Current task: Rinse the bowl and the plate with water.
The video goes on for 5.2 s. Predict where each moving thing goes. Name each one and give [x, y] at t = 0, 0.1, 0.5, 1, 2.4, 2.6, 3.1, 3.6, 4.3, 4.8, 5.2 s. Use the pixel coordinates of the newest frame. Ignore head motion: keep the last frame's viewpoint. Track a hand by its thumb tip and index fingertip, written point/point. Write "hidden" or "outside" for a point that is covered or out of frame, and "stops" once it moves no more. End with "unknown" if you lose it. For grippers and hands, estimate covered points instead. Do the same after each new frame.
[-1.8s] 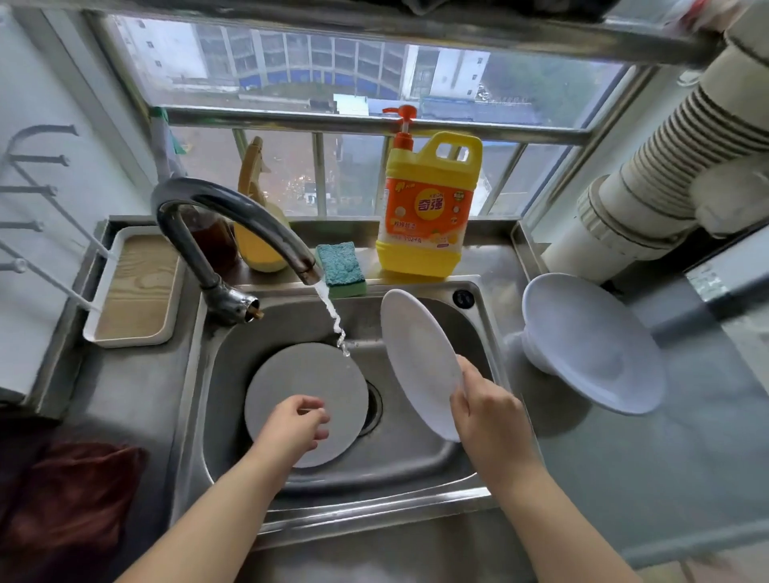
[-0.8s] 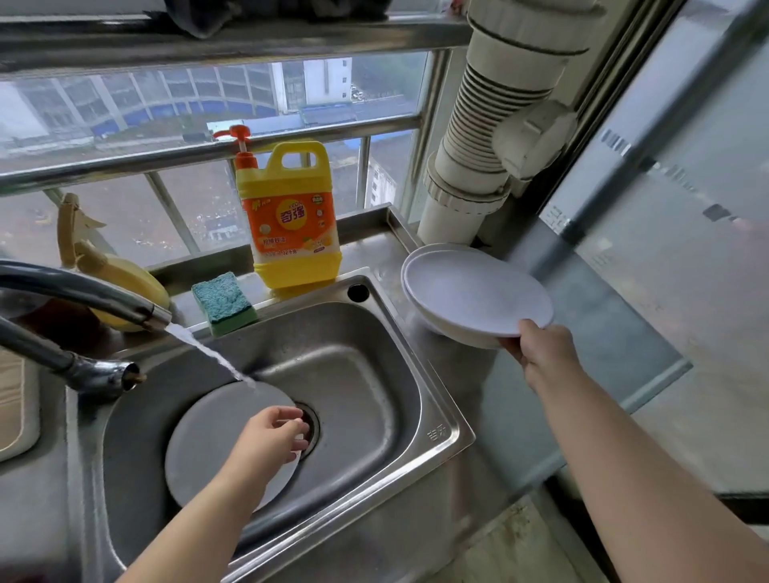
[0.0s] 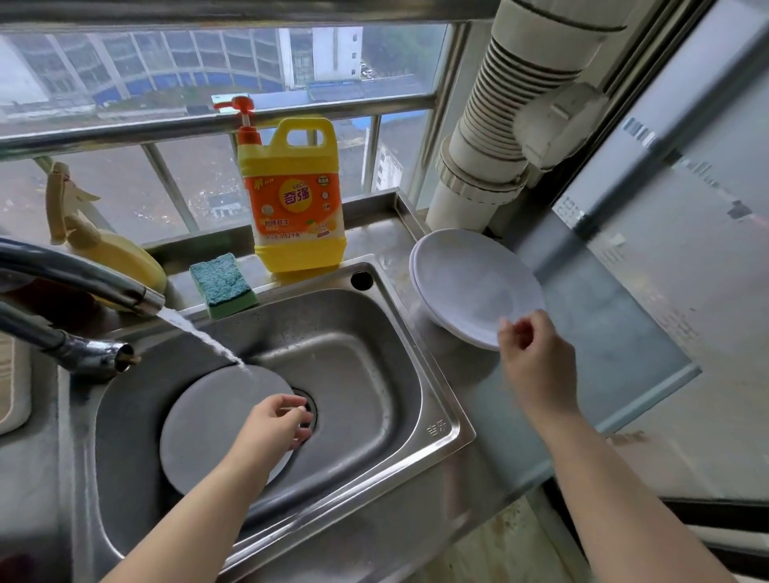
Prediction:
white plate: [225, 427] [225, 427] [225, 427] [236, 428] [294, 358] [270, 361] [216, 417] [269, 416] [294, 378] [235, 400] [266, 408]
left hand: [297, 411]/[306, 406] [297, 410]/[306, 404] [195, 448]/[204, 440] [170, 475]/[175, 464] [242, 420]/[247, 407] [214, 420]/[216, 408] [143, 464]/[155, 455] [200, 468]/[217, 459] [231, 438]/[227, 418] [154, 430]/[150, 405] [186, 453]/[186, 442]
right hand: [506, 318]/[516, 331] [445, 329]/[452, 342] [307, 415]/[317, 414] [291, 431]/[298, 437] [347, 394]/[345, 380] [328, 401]/[324, 390] [295, 403]/[284, 411] [333, 396]/[330, 395] [361, 391]/[356, 377] [308, 409]/[303, 409] [313, 384]/[301, 382]

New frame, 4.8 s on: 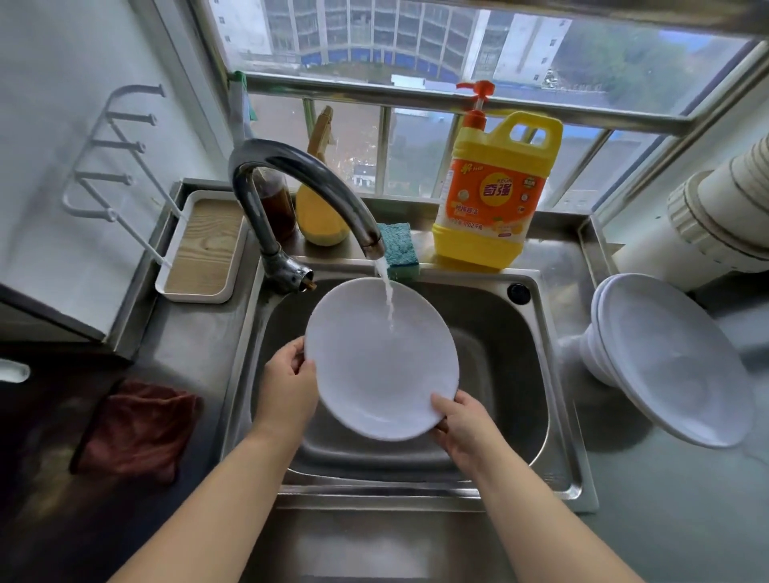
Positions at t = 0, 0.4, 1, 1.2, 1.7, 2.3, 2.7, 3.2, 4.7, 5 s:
white plate: [382, 358] [406, 378] [400, 354] [389, 356] [395, 377] [396, 355] [392, 367] [413, 365] [479, 355] [525, 336]
left hand: [318, 353]/[321, 331] [323, 382]/[325, 373] [349, 366]/[358, 359] [332, 366]/[342, 359] [329, 385]/[341, 379] [351, 391]/[353, 392] [336, 374]/[339, 370] [356, 369]/[367, 366] [368, 362]/[374, 359] [404, 370]/[410, 362]
right hand: [432, 395]/[426, 392] [448, 375]/[436, 367] [456, 401]/[432, 369] [465, 379]/[480, 357] [463, 374]/[449, 374] [421, 377]/[424, 364] [422, 367]/[412, 368] [399, 380]/[400, 363] [496, 376]/[498, 365] [559, 371]/[564, 360]

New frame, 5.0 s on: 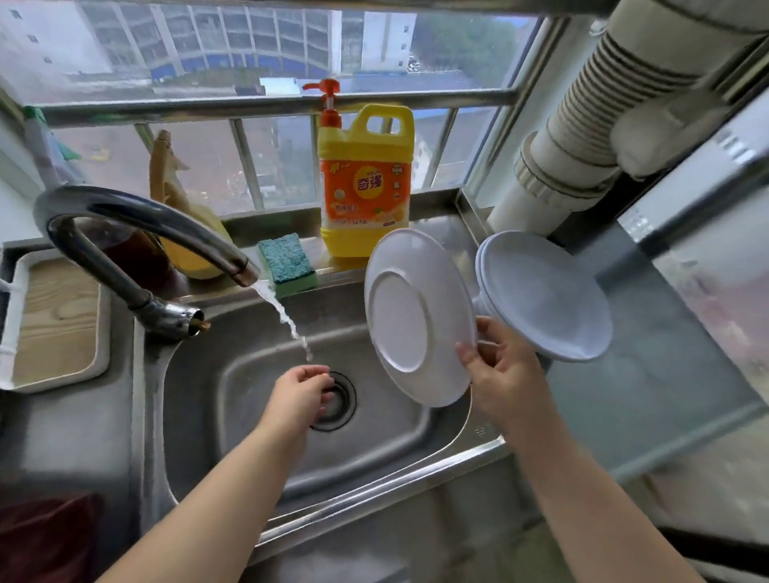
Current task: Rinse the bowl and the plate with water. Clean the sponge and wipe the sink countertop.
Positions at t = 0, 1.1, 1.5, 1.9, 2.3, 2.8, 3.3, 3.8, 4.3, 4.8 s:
white plate: [419, 316] [549, 293] [546, 293] [530, 292] stops
green sponge with scouring pad: [286, 262] [286, 262] [286, 262] [286, 262] [286, 262] [282, 251] [319, 362] [304, 367] [304, 349] [302, 348]
left hand: [326, 380]/[330, 371] [373, 375]/[386, 371] [361, 370]/[373, 363] [336, 370]/[346, 364] [281, 382]/[290, 373] [230, 412]/[238, 403] [271, 387]/[272, 384] [282, 367]/[288, 358] [293, 336]/[291, 344] [311, 341]/[310, 348]
right hand: [455, 339]/[454, 329] [558, 352]/[547, 334] [524, 352]/[532, 337] [502, 330]/[513, 304] [359, 324]/[356, 286] [271, 279]/[277, 241] [335, 348]/[322, 358] [308, 344]/[305, 351] [293, 328]/[299, 348] [305, 324]/[298, 352]

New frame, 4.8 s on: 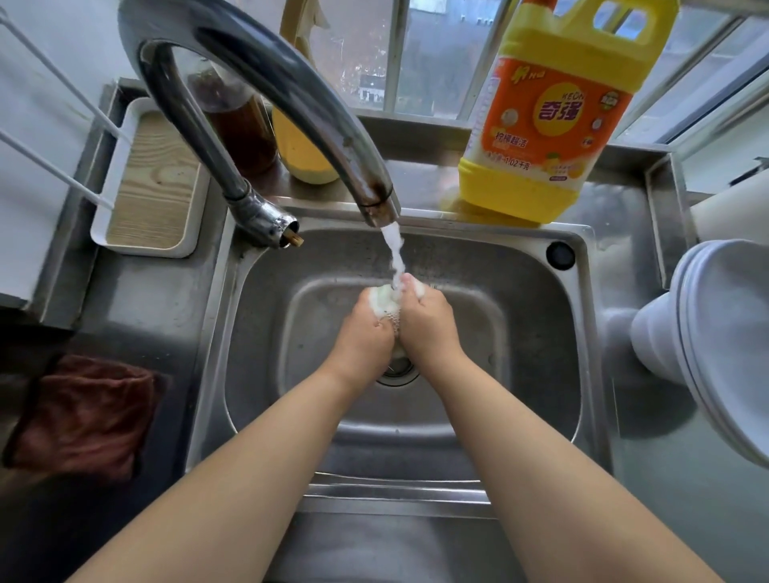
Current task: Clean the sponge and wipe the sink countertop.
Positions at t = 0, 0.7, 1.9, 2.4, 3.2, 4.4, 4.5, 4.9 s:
green sponge with scouring pad: [394, 303] [395, 310] [391, 328] [403, 309] [394, 319] [396, 315] [393, 313] [404, 301]
left hand: [411, 302]/[402, 305] [388, 272]/[388, 298] [387, 300]/[378, 316] [383, 281]/[400, 302] [382, 290]/[378, 294] [383, 291]/[381, 291] [380, 284]/[378, 294] [392, 266]/[404, 302]
right hand: [407, 276]/[389, 305] [389, 273]/[385, 306] [390, 305]/[383, 315] [393, 291]/[397, 309] [385, 300]/[408, 289] [396, 297]/[415, 279] [392, 291]/[402, 290] [392, 271]/[384, 298]

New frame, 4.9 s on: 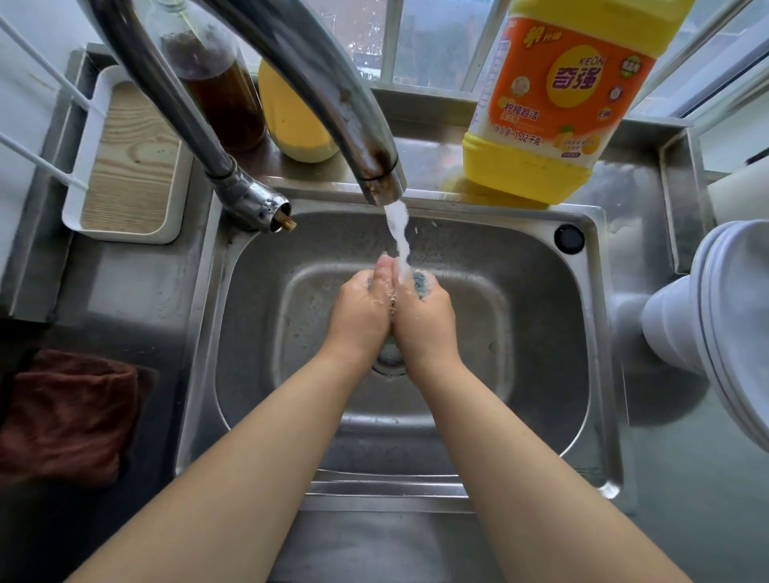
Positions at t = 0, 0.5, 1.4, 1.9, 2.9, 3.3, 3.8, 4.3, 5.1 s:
green sponge with scouring pad: [405, 288] [399, 308] [394, 300] [392, 296] [392, 298] [397, 298] [402, 289] [389, 301] [392, 328]
left hand: [393, 251]/[406, 290] [392, 268]/[397, 284] [399, 248]/[421, 275] [377, 246]/[381, 266] [392, 263]/[410, 296] [386, 260]/[391, 274] [388, 254]/[407, 294] [384, 277]/[377, 267] [393, 258]/[405, 307]
right hand: [393, 256]/[383, 285] [390, 268]/[384, 295] [408, 247]/[381, 274] [408, 250]/[409, 259] [395, 268]/[372, 292] [396, 279]/[398, 284] [417, 250]/[391, 292] [394, 279]/[388, 290] [413, 259]/[390, 302]

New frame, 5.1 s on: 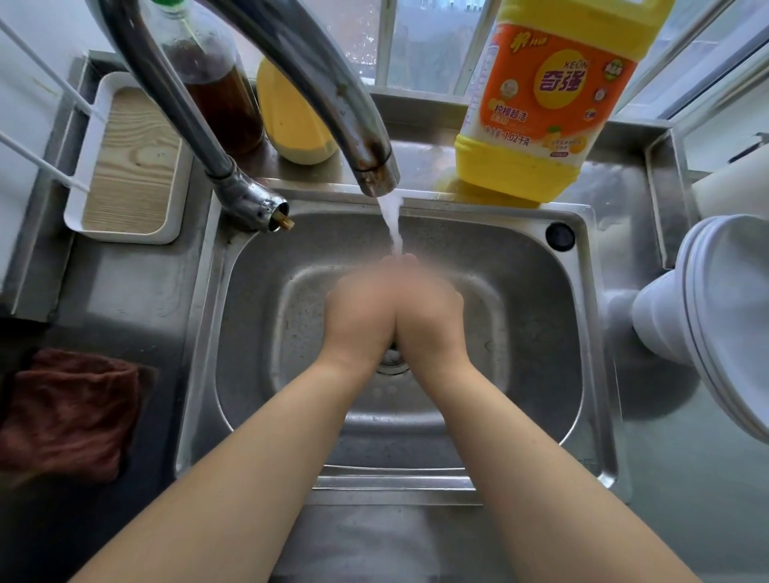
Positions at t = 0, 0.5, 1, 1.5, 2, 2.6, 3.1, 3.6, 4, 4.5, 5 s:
green sponge with scouring pad: [389, 324] [390, 340] [394, 334] [411, 369] [410, 367] [326, 320] [148, 249] [117, 207] stops
left hand: [389, 254]/[401, 302] [361, 306]/[343, 292] [294, 238]/[291, 252] [277, 197]/[301, 221] [309, 311]/[312, 323] [327, 311]/[349, 324] [123, 255]/[120, 249] [89, 240]/[62, 237] [265, 293]/[263, 285] [443, 290]/[442, 288] [500, 204]/[504, 196]
right hand: [408, 255]/[387, 297] [388, 341]/[408, 308] [391, 332]/[407, 311] [411, 372]/[423, 351] [409, 372]/[420, 346] [311, 375]/[316, 328] [298, 362]/[288, 349] [316, 363]/[302, 357] [379, 317]/[390, 319] [495, 283]/[488, 254] outside

